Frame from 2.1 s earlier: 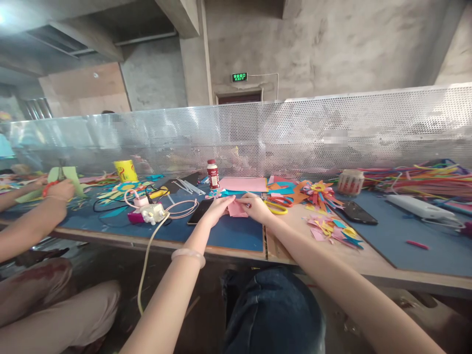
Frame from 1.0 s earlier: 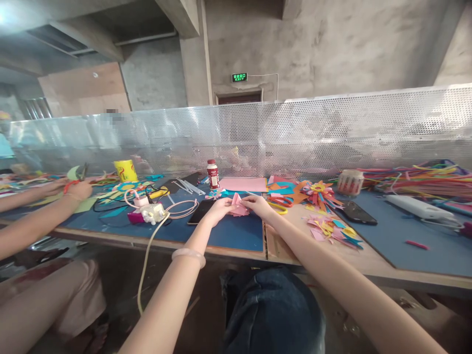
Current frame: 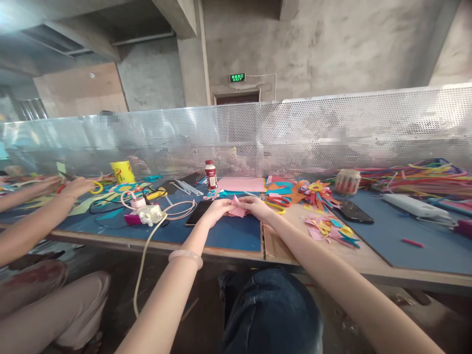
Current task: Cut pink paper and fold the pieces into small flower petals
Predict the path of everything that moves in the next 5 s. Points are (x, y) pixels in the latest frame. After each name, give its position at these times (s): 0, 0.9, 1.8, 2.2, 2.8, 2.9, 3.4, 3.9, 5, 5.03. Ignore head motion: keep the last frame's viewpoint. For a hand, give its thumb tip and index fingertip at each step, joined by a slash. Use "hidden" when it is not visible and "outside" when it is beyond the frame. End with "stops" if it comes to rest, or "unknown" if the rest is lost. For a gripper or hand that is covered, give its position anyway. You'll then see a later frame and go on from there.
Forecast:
right hand: (237, 203)/(235, 202) (238, 200)/(237, 203) (238, 200)/(236, 201) (238, 200)/(237, 201) (238, 199)/(236, 202) (238, 199)/(237, 202) (239, 198)/(238, 203) (235, 203)/(238, 209) (235, 209)/(243, 214) (235, 209)/(243, 214)

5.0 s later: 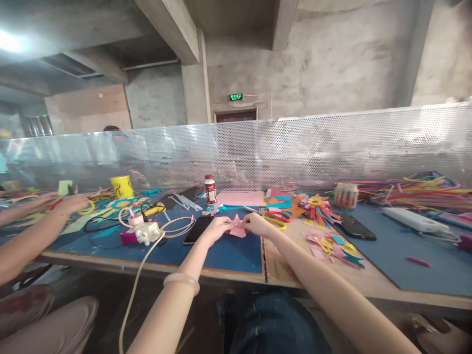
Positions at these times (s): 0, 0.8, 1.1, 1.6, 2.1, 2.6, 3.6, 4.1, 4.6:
small pink paper piece: (237, 227) (238, 224) (239, 222) (240, 227) (240, 229) (234, 223) (238, 205) (248, 205) (263, 211)
scissors with yellow and red handles: (271, 219) (271, 219) (271, 219) (271, 219) (271, 219) (271, 219) (271, 219) (270, 219) (273, 200)
left hand: (239, 224)/(234, 228) (237, 222)/(233, 226) (238, 221)/(238, 225) (239, 226)/(240, 227) (238, 227)/(239, 228) (236, 218)/(234, 219) (244, 204)/(242, 206) (253, 206)/(256, 212) (266, 212)/(266, 221)
right hand: (235, 226)/(244, 230) (241, 228)/(248, 232) (243, 226)/(248, 230) (239, 223)/(242, 227) (242, 219)/(242, 221) (243, 223)/(244, 227) (247, 211)/(246, 219) (267, 221)/(272, 218) (270, 209)/(278, 203)

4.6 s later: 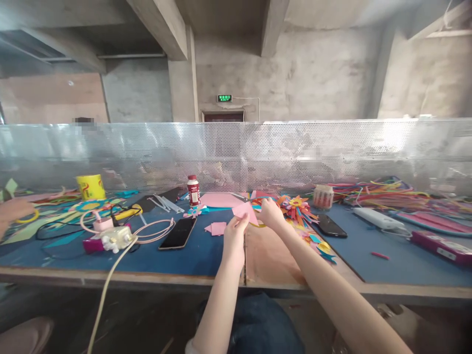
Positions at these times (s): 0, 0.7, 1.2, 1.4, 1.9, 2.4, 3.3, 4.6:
small pink paper piece: (245, 212) (295, 245) (315, 227) (299, 164) (287, 200) (285, 206) (285, 206) (289, 209)
scissors with yellow and red handles: (254, 202) (290, 225) (343, 243) (349, 250) (304, 278) stops
left hand: (248, 213)/(248, 223) (299, 247)/(296, 252) (313, 230)/(315, 227) (298, 171)/(303, 180) (289, 209)/(272, 188) (284, 218)/(291, 213) (292, 229)/(287, 211) (299, 233)/(292, 213)
right hand: (253, 210)/(261, 204) (289, 265)/(300, 237) (319, 251)/(337, 232) (322, 254)/(322, 247) (290, 290)/(284, 274) (285, 291)/(279, 274) stops

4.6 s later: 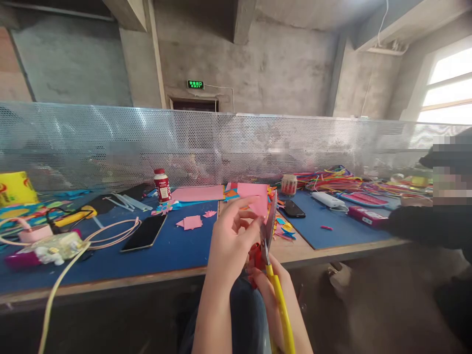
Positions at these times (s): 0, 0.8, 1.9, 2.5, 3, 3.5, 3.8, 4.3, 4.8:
small pink paper piece: (254, 198) (248, 198) (256, 205) (261, 214) (263, 217) stops
scissors with yellow and red handles: (266, 258) (276, 255) (276, 262) (277, 259) (279, 260) stops
left hand: (262, 218)/(257, 201) (260, 217)/(252, 199) (251, 211)/(248, 194) (261, 225)/(266, 211) (262, 228)/(268, 213) (262, 228)/(270, 213) (263, 228)/(269, 212) (262, 228)/(270, 209) (266, 227)/(270, 210)
right hand: (251, 268)/(247, 258) (259, 262)/(255, 253) (264, 274)/(259, 267) (267, 272)/(261, 266) (269, 274)/(262, 269) (270, 277)/(262, 268) (269, 277)/(265, 280) stops

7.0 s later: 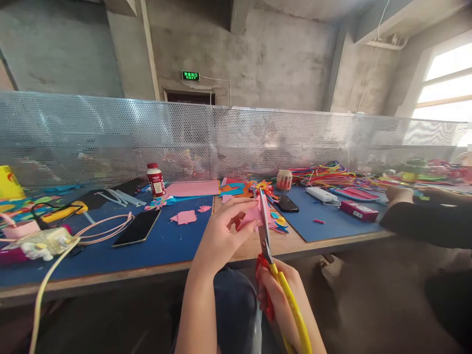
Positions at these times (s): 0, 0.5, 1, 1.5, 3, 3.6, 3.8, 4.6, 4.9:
small pink paper piece: (253, 214) (253, 213) (251, 212) (233, 197) (228, 193) (236, 191) (243, 192) (248, 197) (248, 197)
scissors with yellow and red handles: (269, 257) (269, 256) (267, 253) (263, 229) (272, 236) (265, 246) (267, 248) (260, 253) (261, 253)
left hand: (256, 221)/(260, 203) (257, 222)/(262, 204) (252, 218)/(259, 202) (235, 199)/(237, 194) (231, 199)/(220, 183) (239, 202)/(226, 182) (246, 207)/(233, 183) (250, 209)/(236, 185) (250, 210)/(237, 185)
right hand: (260, 264)/(264, 285) (259, 264)/(264, 287) (259, 262)/(262, 283) (254, 228)/(253, 248) (253, 269)/(255, 249) (263, 278)/(249, 249) (247, 277)/(249, 255) (247, 281)/(246, 264) (247, 280)/(246, 265)

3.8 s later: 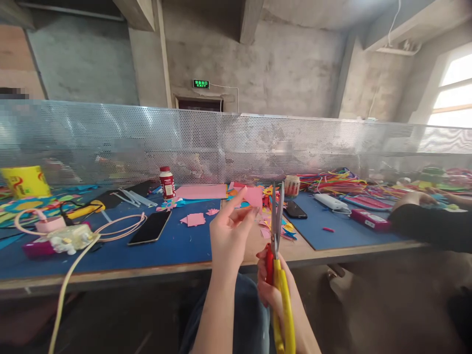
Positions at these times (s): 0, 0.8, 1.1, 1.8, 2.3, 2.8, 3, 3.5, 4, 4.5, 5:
small pink paper piece: (253, 197) (258, 201) (258, 202) (259, 202) (258, 201) (260, 200) (260, 199) (263, 200) (263, 200) (262, 200) (258, 197)
left hand: (256, 211)/(243, 188) (260, 214)/(247, 189) (260, 215)/(247, 190) (261, 214)/(248, 192) (263, 215)/(261, 198) (263, 216)/(260, 196) (265, 215)/(261, 196) (265, 215)/(260, 195) (267, 215)/(261, 194) (266, 216)/(261, 194) (264, 207)/(258, 190)
right hand: (256, 281)/(257, 259) (256, 285)/(255, 268) (255, 283)/(255, 269) (256, 282)/(254, 269) (256, 282)/(256, 272) (255, 280)/(257, 276) (255, 279)/(258, 278) (255, 276)/(257, 280) (256, 277)/(260, 285) (255, 278)/(261, 288) (255, 261)/(260, 279)

